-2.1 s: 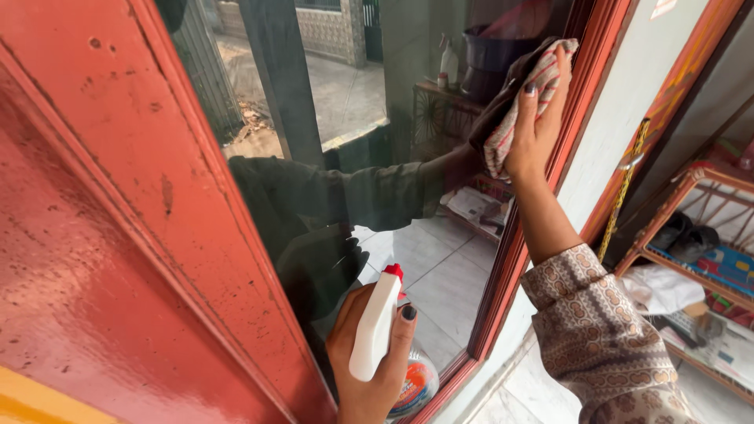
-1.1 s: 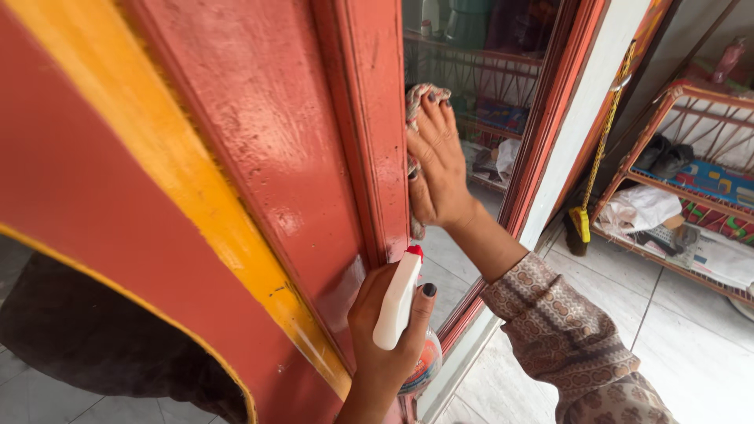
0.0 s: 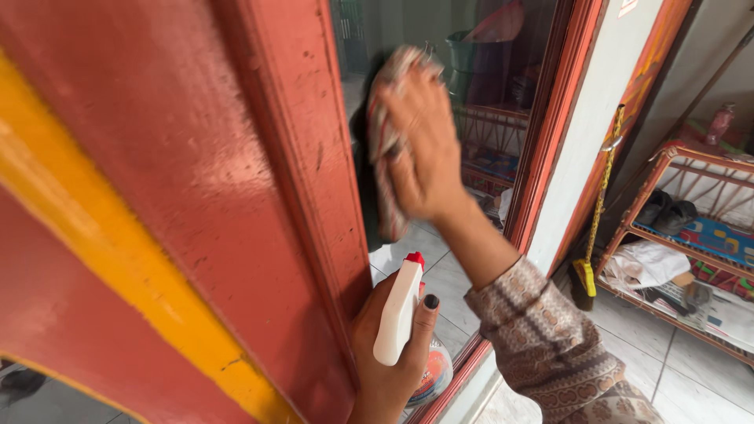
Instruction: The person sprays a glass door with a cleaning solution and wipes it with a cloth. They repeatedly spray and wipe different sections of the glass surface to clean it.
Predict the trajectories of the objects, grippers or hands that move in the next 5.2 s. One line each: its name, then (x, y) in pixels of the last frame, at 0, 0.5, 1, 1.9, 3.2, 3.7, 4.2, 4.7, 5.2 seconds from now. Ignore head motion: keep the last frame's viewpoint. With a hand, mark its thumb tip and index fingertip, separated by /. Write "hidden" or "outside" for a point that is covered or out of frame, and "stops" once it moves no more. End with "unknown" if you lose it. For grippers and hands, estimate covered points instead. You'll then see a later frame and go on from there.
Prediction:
spray bottle with white and red trigger head: (396, 326) (435, 289) (445, 274) (433, 263) (425, 249) (420, 274) (400, 308) (394, 321) (395, 337)
red-striped grey cloth: (391, 130) (525, 90) (456, 152) (498, 22) (419, 104) (532, 24) (446, 26) (351, 126) (443, 69)
left hand: (431, 301)/(416, 275) (466, 265)/(450, 242) (475, 248)/(456, 227) (463, 232)/(442, 216) (451, 218)/(432, 203) (444, 242)/(424, 226) (426, 274)/(403, 256) (419, 287)/(397, 266) (421, 303)/(401, 286)
right hand: (399, 151)/(391, 92) (540, 82)/(551, 42) (451, 175)/(454, 133) (510, 7)/outside (417, 125)/(407, 77) (545, 4)/outside outside (345, 161)/(315, 110) (454, 44)/(458, 5)

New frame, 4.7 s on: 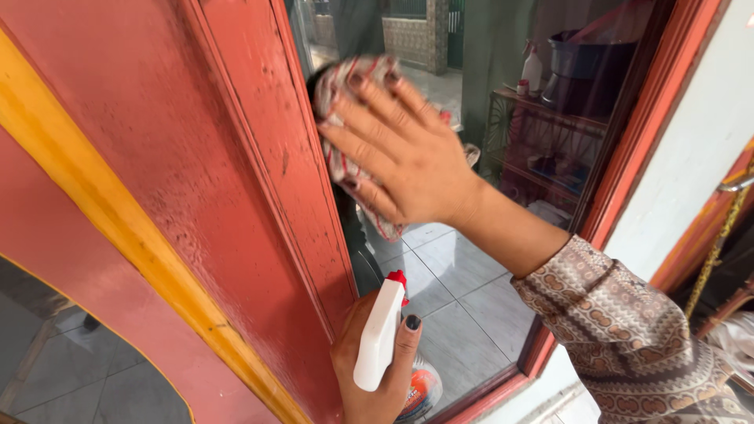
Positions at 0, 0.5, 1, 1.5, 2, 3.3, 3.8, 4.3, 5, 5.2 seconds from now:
spray bottle with white and red trigger head: (376, 347) (376, 364) (384, 365) (395, 357) (393, 355) (369, 360) (366, 353) (371, 326) (387, 282) (406, 267)
red-striped grey cloth: (368, 135) (493, 88) (523, 153) (444, 209) (548, 103) (395, 251) (366, 142) (416, 186) (450, 34) hidden
left hand: (412, 319)/(396, 289) (412, 336)/(397, 312) (420, 337)/(403, 311) (428, 327)/(414, 308) (426, 324)/(410, 304) (398, 325)/(381, 304) (396, 316)/(380, 298) (402, 290)/(385, 271) (419, 252)/(403, 233) (439, 239)/(423, 221)
right hand: (357, 170)/(331, 115) (508, 61)/(521, 19) (525, 157)/(547, 116) (434, 223)/(433, 183) (560, 89)/(582, 36) (384, 274)/(370, 244) (362, 168)/(344, 113) (403, 201)/(400, 153) outside unknown

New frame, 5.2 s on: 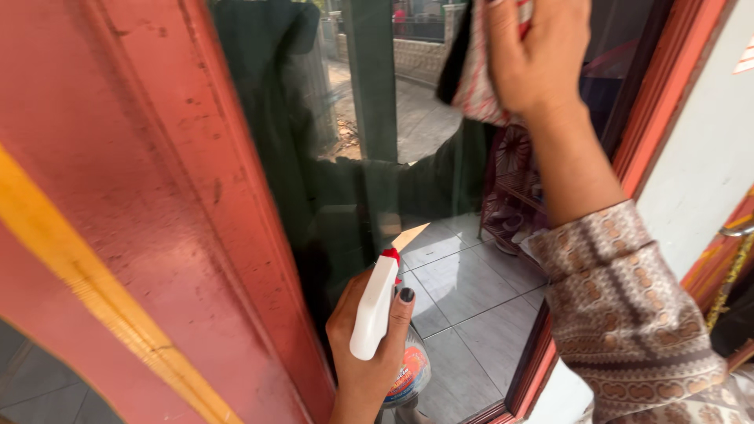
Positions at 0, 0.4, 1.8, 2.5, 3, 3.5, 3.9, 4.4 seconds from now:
spray bottle with white and red trigger head: (371, 322) (402, 315) (332, 396) (411, 341) (423, 341) (404, 355) (385, 358) (330, 385)
red-striped grey cloth: hidden hidden (336, 187) (471, 109) (516, 95) (552, 85) (510, 103) (345, 133)
left hand: (407, 292)/(392, 271) (437, 293)/(423, 270) (368, 363)/(357, 343) (447, 316)/(434, 297) (458, 314)/(440, 291) (437, 326)/(422, 306) (421, 331)/(406, 309) (364, 348)/(349, 328)

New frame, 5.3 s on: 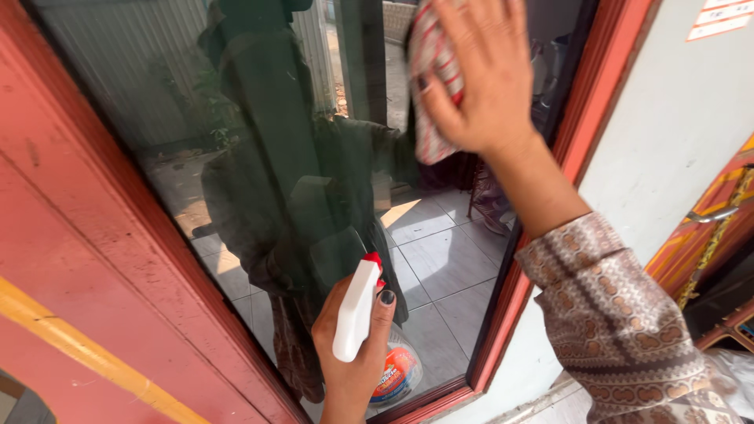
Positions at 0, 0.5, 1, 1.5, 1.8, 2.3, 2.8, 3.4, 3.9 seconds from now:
spray bottle with white and red trigger head: (352, 323) (376, 315) (327, 329) (288, 350) (281, 354) (332, 331) (349, 332) (289, 381) (255, 409)
red-striped grey cloth: (441, 73) (527, 87) (449, 98) (297, 127) (261, 179) (377, 154) (496, 125) (443, 190) (298, 243)
left hand: (388, 294)/(375, 274) (411, 289)/(398, 273) (359, 299)/(347, 282) (321, 317)/(308, 297) (314, 319)/(301, 299) (365, 301)/(353, 283) (380, 305)/(367, 286) (317, 347)/(305, 330) (283, 368)/(269, 354)
right hand: (430, 79)/(444, 3) (510, 95)/(554, 39) (430, 105)/(461, 38) (276, 148)/(265, 69) (252, 225)/(220, 182) (358, 188)/(352, 136) (481, 140)/(510, 88) (424, 197)/(452, 156) (276, 273)/(268, 229)

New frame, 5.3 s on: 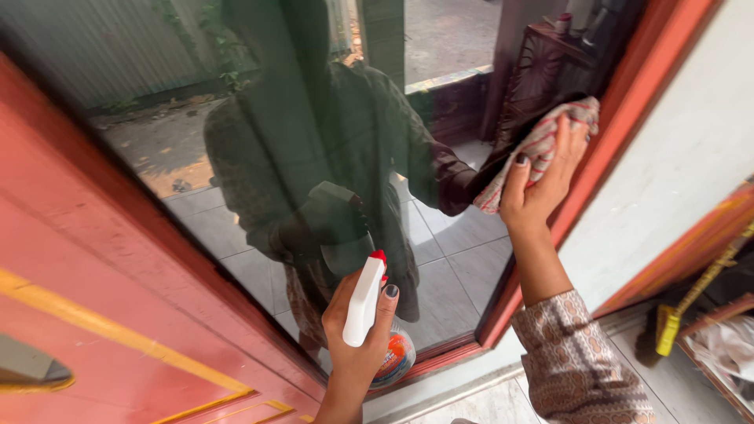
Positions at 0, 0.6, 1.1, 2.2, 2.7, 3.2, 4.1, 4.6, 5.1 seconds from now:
spray bottle with white and red trigger head: (362, 313) (284, 359) (250, 386) (354, 326) (322, 344) (275, 377) (331, 342) (365, 329) (322, 352)
red-striped grey cloth: (536, 150) (397, 197) (297, 254) (521, 187) (461, 212) (347, 252) (432, 221) (513, 209) (450, 227)
left hand: (390, 288)/(379, 267) (311, 325)/(295, 306) (279, 345)/(262, 330) (384, 301)/(373, 280) (351, 316)/(339, 296) (301, 342)/(285, 326) (360, 317)/(348, 298) (393, 308)/(383, 288) (348, 326)/(335, 307)
right hand: (523, 157)/(565, 121) (376, 211)/(396, 169) (275, 276)/(262, 251) (509, 195)/(538, 162) (450, 224)/(471, 191) (329, 270)/(328, 243) (419, 239)/(420, 210) (506, 216)/(533, 188) (437, 236)/(458, 209)

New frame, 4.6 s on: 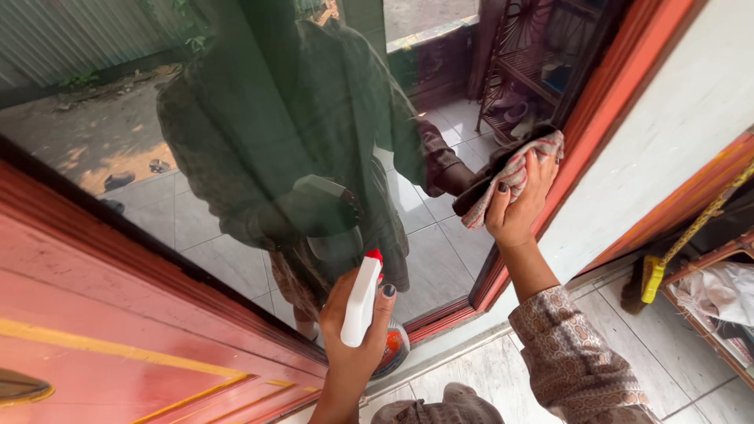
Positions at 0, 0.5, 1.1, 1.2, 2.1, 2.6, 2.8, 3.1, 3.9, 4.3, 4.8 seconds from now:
spray bottle with white and red trigger head: (358, 313) (313, 339) (263, 382) (265, 382) (356, 326) (343, 329) (319, 343) (289, 361) (286, 359) (331, 330) (352, 322)
red-striped grey cloth: (511, 174) (444, 198) (306, 264) (304, 270) (487, 178) (475, 205) (433, 220) (374, 243) (328, 266) (412, 217) (493, 188)
left hand: (387, 289)/(375, 269) (339, 310)/(324, 291) (286, 342)/(268, 329) (288, 342)/(270, 328) (384, 302)/(371, 279) (368, 306)/(356, 284) (344, 316)/(331, 296) (312, 329)/(297, 313) (309, 326)/(293, 308) (358, 304)/(344, 285) (377, 299)/(365, 280)
right hand: (504, 183)/(532, 151) (430, 208)/(452, 178) (293, 288)/(281, 270) (292, 294)/(277, 282) (474, 191)/(487, 160) (467, 212)/(496, 187) (422, 232)/(438, 205) (360, 259)/(364, 234) (323, 288)/(310, 271) (396, 237)/(396, 215) (486, 196)/(511, 168)

